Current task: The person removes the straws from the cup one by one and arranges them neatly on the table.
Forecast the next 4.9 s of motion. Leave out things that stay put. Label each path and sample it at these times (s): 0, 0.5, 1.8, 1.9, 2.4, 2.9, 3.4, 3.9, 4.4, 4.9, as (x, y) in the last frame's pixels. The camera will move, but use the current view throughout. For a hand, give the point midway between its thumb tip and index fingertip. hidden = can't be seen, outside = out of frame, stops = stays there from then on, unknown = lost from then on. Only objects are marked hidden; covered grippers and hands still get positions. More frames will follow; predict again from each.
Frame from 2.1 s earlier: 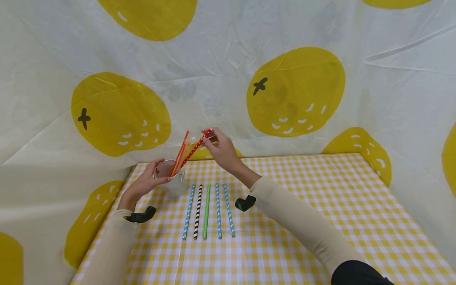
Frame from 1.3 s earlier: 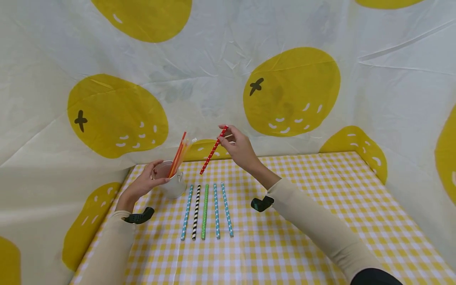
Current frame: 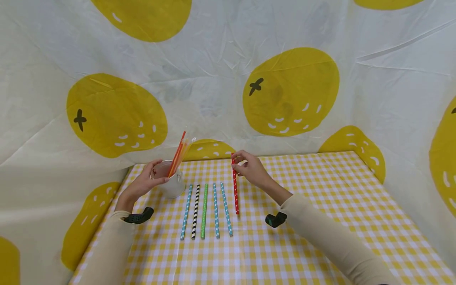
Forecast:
red polka-dot straw: (235, 184) (237, 197) (237, 209) stops
right hand: (236, 163) (235, 176) (233, 191) (233, 192) (233, 190) (232, 184) (216, 170) (200, 161) (185, 159) (182, 158)

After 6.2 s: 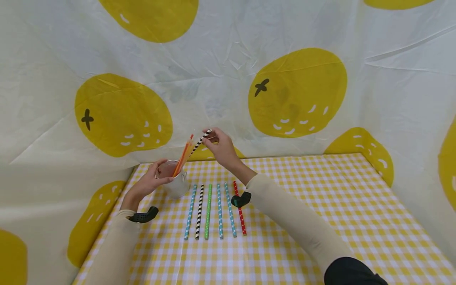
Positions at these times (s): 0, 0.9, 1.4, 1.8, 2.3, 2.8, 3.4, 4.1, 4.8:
black and white striped straw: (197, 146) (210, 139) (228, 148) (238, 159) (244, 173) (250, 190) (252, 206) stops
right hand: (205, 136) (224, 124) (238, 132) (245, 139) (245, 155) (248, 172) (247, 189) (248, 191) (248, 183)

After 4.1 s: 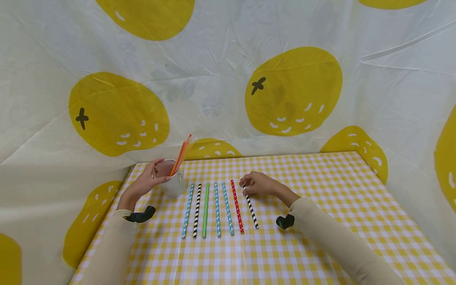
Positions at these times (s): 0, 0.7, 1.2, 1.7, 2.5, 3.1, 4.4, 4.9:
yellow wrapped straw: hidden hidden hidden hidden hidden (183, 157) (196, 146) (204, 145)
right hand: (245, 190) (245, 182) (237, 172) (219, 163) (198, 155) (191, 156) (206, 143) (220, 135)

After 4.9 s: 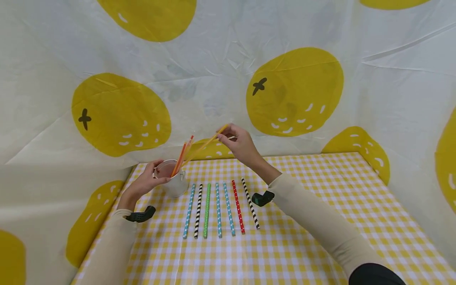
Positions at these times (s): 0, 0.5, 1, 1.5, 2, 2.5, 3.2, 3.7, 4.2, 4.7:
yellow wrapped straw: (205, 145) (224, 146) (242, 152) (261, 161) (277, 173) (293, 188) (303, 201) stops
right hand: (221, 136) (237, 133) (253, 137) (267, 149) (278, 150) (291, 162) (303, 175) stops

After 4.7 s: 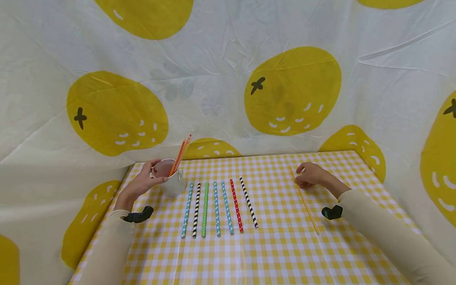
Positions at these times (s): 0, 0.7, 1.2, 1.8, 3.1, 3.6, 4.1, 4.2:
right hand: (301, 177) (293, 160) (272, 153) (247, 148) (202, 152) (190, 152) (187, 155) (186, 155)

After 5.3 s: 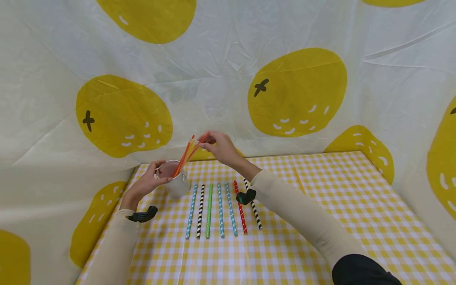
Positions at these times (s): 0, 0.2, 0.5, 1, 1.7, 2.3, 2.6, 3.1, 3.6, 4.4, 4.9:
coral-pink wrapped straw: (192, 153) (196, 149) (201, 145) (209, 141) (233, 151) (248, 157) (253, 158) (267, 160) (285, 155) (309, 162) (320, 181)
right hand: (202, 144) (206, 141) (212, 134) (223, 127) (236, 132) (250, 142) (256, 143) (272, 144) (289, 148) (311, 150) (321, 166)

